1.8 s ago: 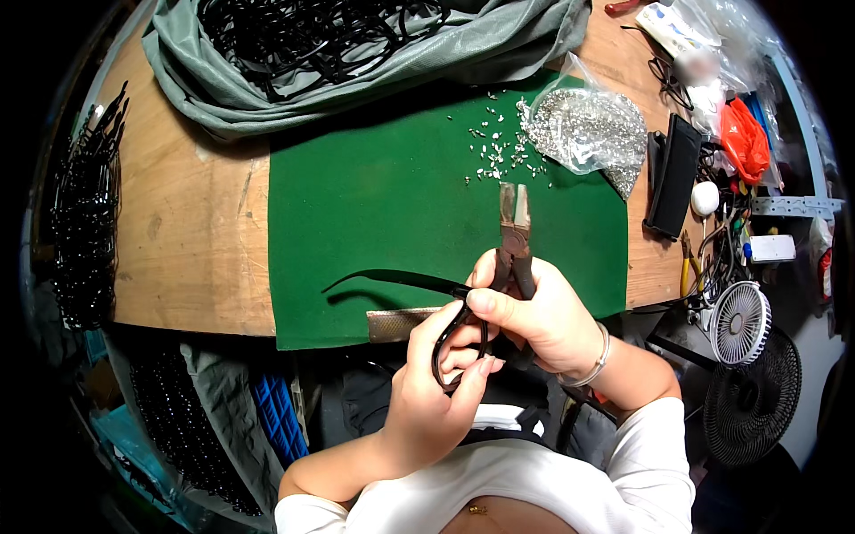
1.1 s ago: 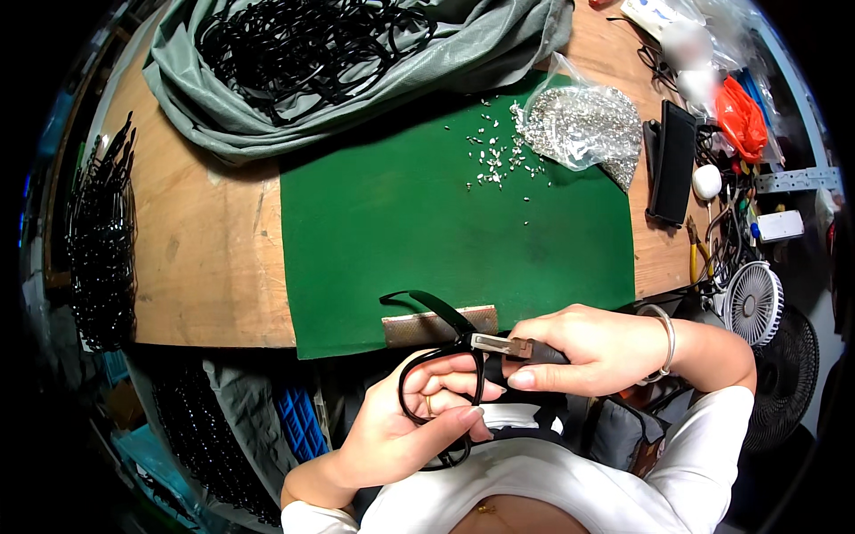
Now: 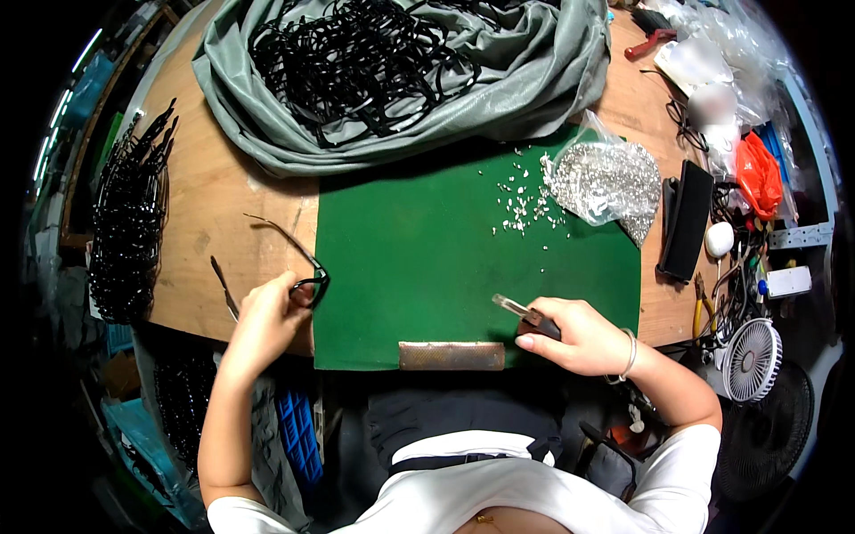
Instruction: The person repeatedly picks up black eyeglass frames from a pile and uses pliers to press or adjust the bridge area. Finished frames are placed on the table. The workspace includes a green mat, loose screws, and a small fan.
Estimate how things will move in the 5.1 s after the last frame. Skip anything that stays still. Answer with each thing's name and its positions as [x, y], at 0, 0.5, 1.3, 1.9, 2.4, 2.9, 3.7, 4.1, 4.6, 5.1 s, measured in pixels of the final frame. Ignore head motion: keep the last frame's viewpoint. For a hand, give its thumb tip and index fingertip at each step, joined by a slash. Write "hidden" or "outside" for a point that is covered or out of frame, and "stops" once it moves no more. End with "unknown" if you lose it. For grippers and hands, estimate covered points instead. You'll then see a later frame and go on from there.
flat-nose pliers with dark handles: [536, 319] [564, 312] [547, 258] [560, 274] [543, 300] [538, 393] [552, 293] [565, 230] [559, 248] [556, 282]
black eyeglass frame: [283, 283] [284, 294] [287, 312] stops
black eyeglass frame: hidden hidden [409, 274] [468, 274] [465, 264] [452, 276] [465, 268] [453, 340] [461, 375] [472, 365]
left hand: [307, 314]/[306, 289] [401, 83]/[394, 79] [432, 374]/[364, 294] [505, 368]/[446, 281] [511, 365]/[444, 273] [484, 402]/[421, 281] [489, 374]/[442, 272] [476, 403]/[438, 338] [478, 395]/[475, 357] [494, 385]/[478, 331]
right hand: [522, 342]/[528, 329] [556, 329]/[558, 312] [551, 277]/[558, 268] [541, 299]/[551, 291] [514, 344]/[513, 341] [524, 422]/[517, 402] [548, 314]/[553, 273] [563, 251]/[571, 240] [563, 266]/[568, 256] [547, 303]/[546, 283]

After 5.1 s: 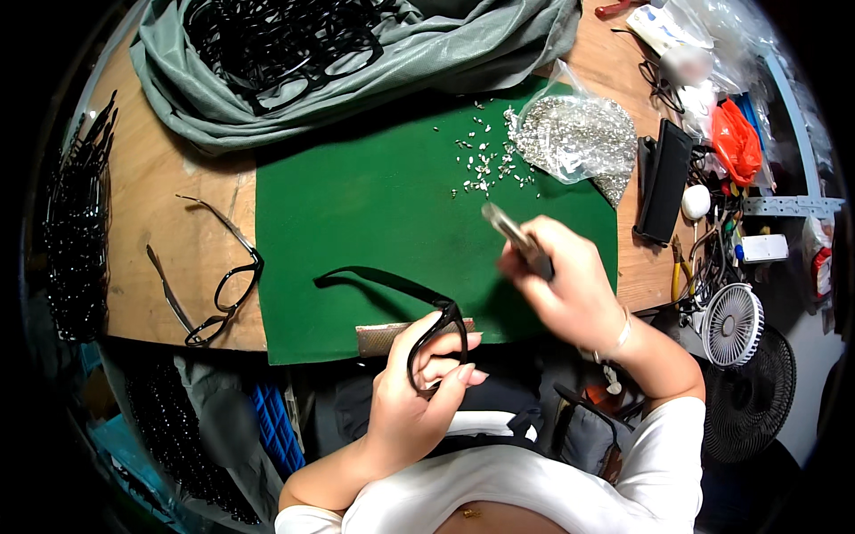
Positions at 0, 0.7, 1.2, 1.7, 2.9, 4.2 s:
flat-nose pliers with dark handles: [528, 248] [517, 279] [512, 370] [520, 348] [517, 295] [493, 220]
black eyeglass frame: [438, 350] [446, 396] [436, 410] [440, 404] hidden [215, 307]
black eyeglass frame: hidden hidden hidden hidden [285, 89] [368, 260]
left hand: [465, 370]/[441, 311] [471, 421]/[453, 338] [451, 437]/[458, 376] [454, 428]/[455, 362] [280, 83]/[263, 99] [443, 370]/[341, 268]
right hand: [518, 273]/[516, 251] [487, 344]/[483, 333] [502, 409]/[497, 376] [514, 385]/[513, 360] [500, 323]/[506, 305] [501, 241]/[507, 228]

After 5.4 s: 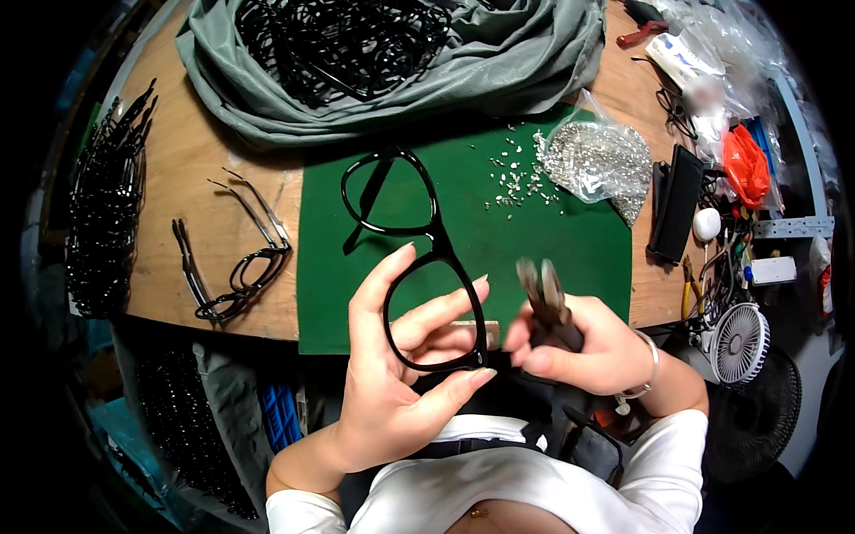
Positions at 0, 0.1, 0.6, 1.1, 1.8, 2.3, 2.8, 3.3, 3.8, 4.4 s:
flat-nose pliers with dark handles: [550, 316] [544, 349] [515, 364] [509, 251] [516, 212] [534, 285] [531, 268] [530, 356] [527, 351] [524, 288]
black eyeglass frame: [433, 244] [431, 249] [448, 250] [427, 264] [435, 355] [469, 336] [475, 368] [452, 388] [458, 393] [286, 263]
left hand: [486, 374]/[398, 247] [480, 381]/[396, 250] [481, 373]/[419, 251] [475, 383]/[407, 267] [452, 367]/[459, 363] [489, 359]/[466, 301] [494, 391]/[481, 319] [467, 417]/[473, 353] [472, 414]/[478, 356] [308, 261]/[304, 240]
right hand: [524, 365]/[516, 343] [529, 386]/[516, 365] [501, 391]/[514, 365] [514, 270]/[520, 222] [523, 228]/[528, 218] [502, 307]/[505, 293] [504, 311]/[502, 314] [521, 387]/[509, 370] [518, 388]/[523, 362] [506, 317]/[514, 300]

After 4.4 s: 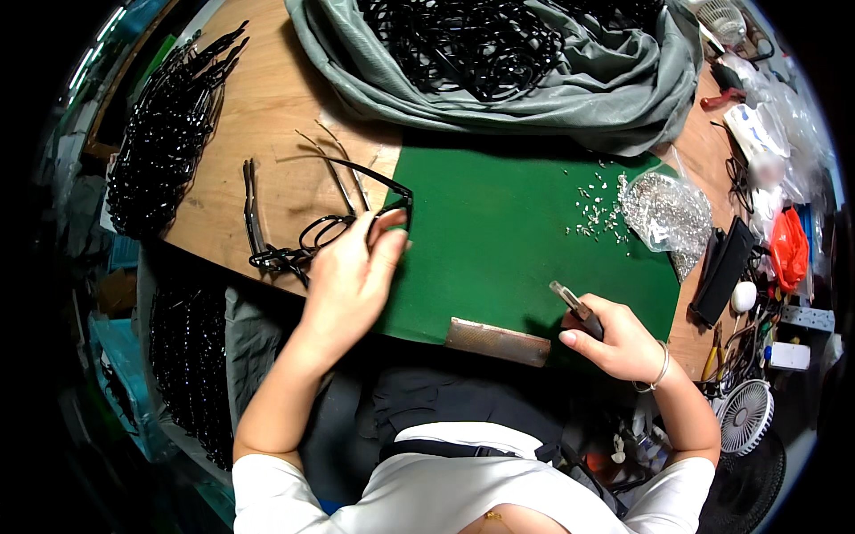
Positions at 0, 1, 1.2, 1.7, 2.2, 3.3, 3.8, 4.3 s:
flat-nose pliers with dark handles: [584, 314] [591, 255] [565, 249] [622, 271] [555, 319] [603, 285] [606, 315] [600, 322]
black eyeglass frame: [371, 234] [333, 257] stops
black eyeglass frame: hidden [520, 168] [537, 206] [352, 163] [399, 227] [530, 276] [532, 262] [557, 261]
left hand: [396, 237]/[393, 216] [501, 163]/[493, 154] [493, 205]/[488, 198] [394, 219]/[410, 241] [452, 275]/[457, 292] [539, 377]/[498, 259] [552, 359]/[524, 272] [560, 373]/[531, 261]
right hand: [563, 336]/[571, 323] [588, 274]/[593, 239] [572, 267]/[578, 229] [589, 295]/[593, 277] [511, 347]/[505, 320] [589, 302]/[598, 296] [568, 342]/[565, 336] [574, 357]/[561, 354]

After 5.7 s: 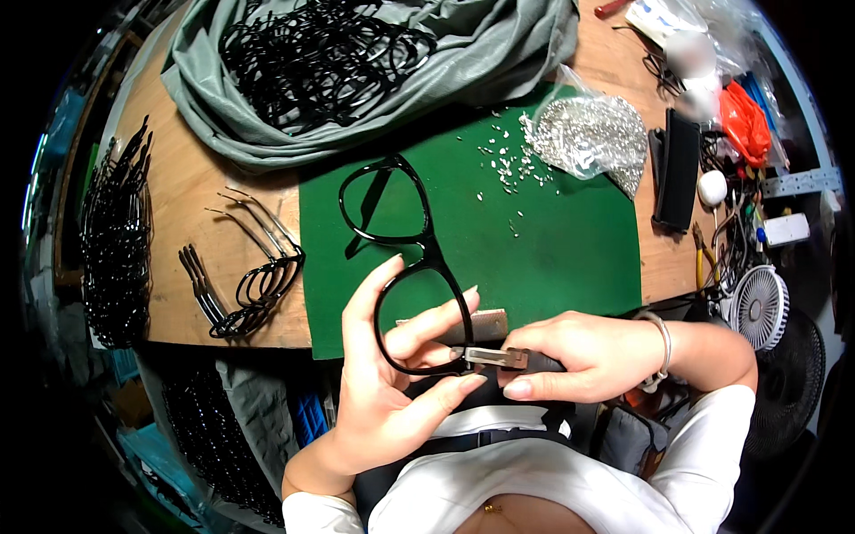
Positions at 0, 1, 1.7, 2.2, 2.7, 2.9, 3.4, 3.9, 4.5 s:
flat-nose pliers with dark handles: [521, 359] [548, 269] [535, 290] [522, 265] [552, 328] [535, 352] [535, 346] [529, 275] [510, 235]
black eyeglass frame: [423, 251] [414, 306] [471, 336] [474, 361] [457, 387] [460, 392] [466, 394] [321, 297] hidden
left hand: [473, 376]/[393, 261] [458, 397]/[392, 312] [494, 357]/[467, 313] [495, 383]/[475, 318] [475, 413]/[471, 349] [475, 413]/[476, 356] [479, 413]/[480, 353] [355, 301]/[347, 266] [313, 222]/[285, 176]
right hand: [513, 396]/[516, 375] [544, 288]/[547, 271] [501, 310]/[506, 299] [490, 309]/[495, 312] [535, 363]/[535, 352] [525, 383]/[524, 365] [525, 376]/[542, 354] [516, 299]/[525, 287] [517, 247]/[512, 211]

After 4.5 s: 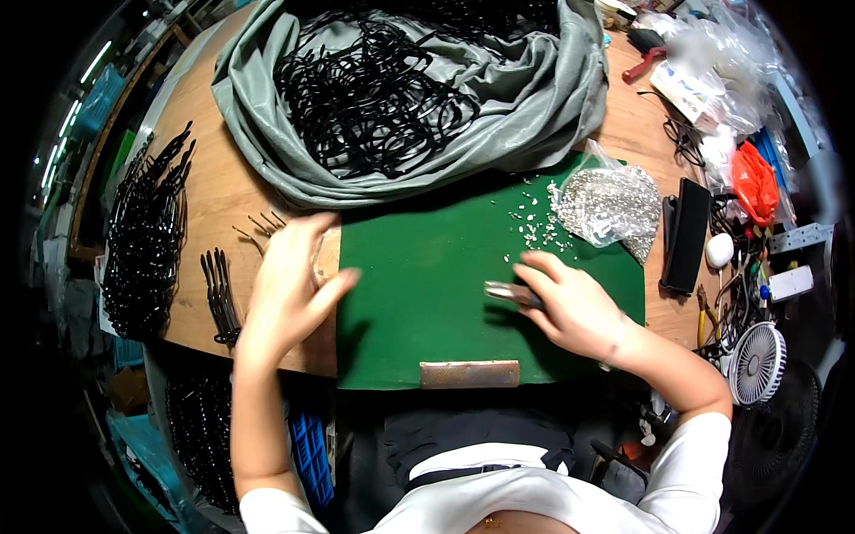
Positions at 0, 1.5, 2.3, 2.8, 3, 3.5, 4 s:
flat-nose pliers with dark handles: [524, 295] [549, 337] [526, 410] [527, 398] [544, 348] [533, 320] [535, 330]
black eyeglass frame: hidden [451, 310] [455, 314] [457, 308] [464, 307] [447, 378] [473, 389]
left hand: [347, 268]/[324, 222] [507, 391]/[437, 327] [487, 417]/[429, 319] [491, 406]/[435, 314] [499, 403]/[445, 312] [477, 446]/[426, 358] [488, 409]/[477, 372]
right hand: [529, 306]/[527, 274] [508, 373]/[513, 363] [519, 439]/[517, 420] [519, 423]/[529, 397] [535, 374]/[540, 354] [541, 334]/[543, 321] [529, 343]/[533, 330]

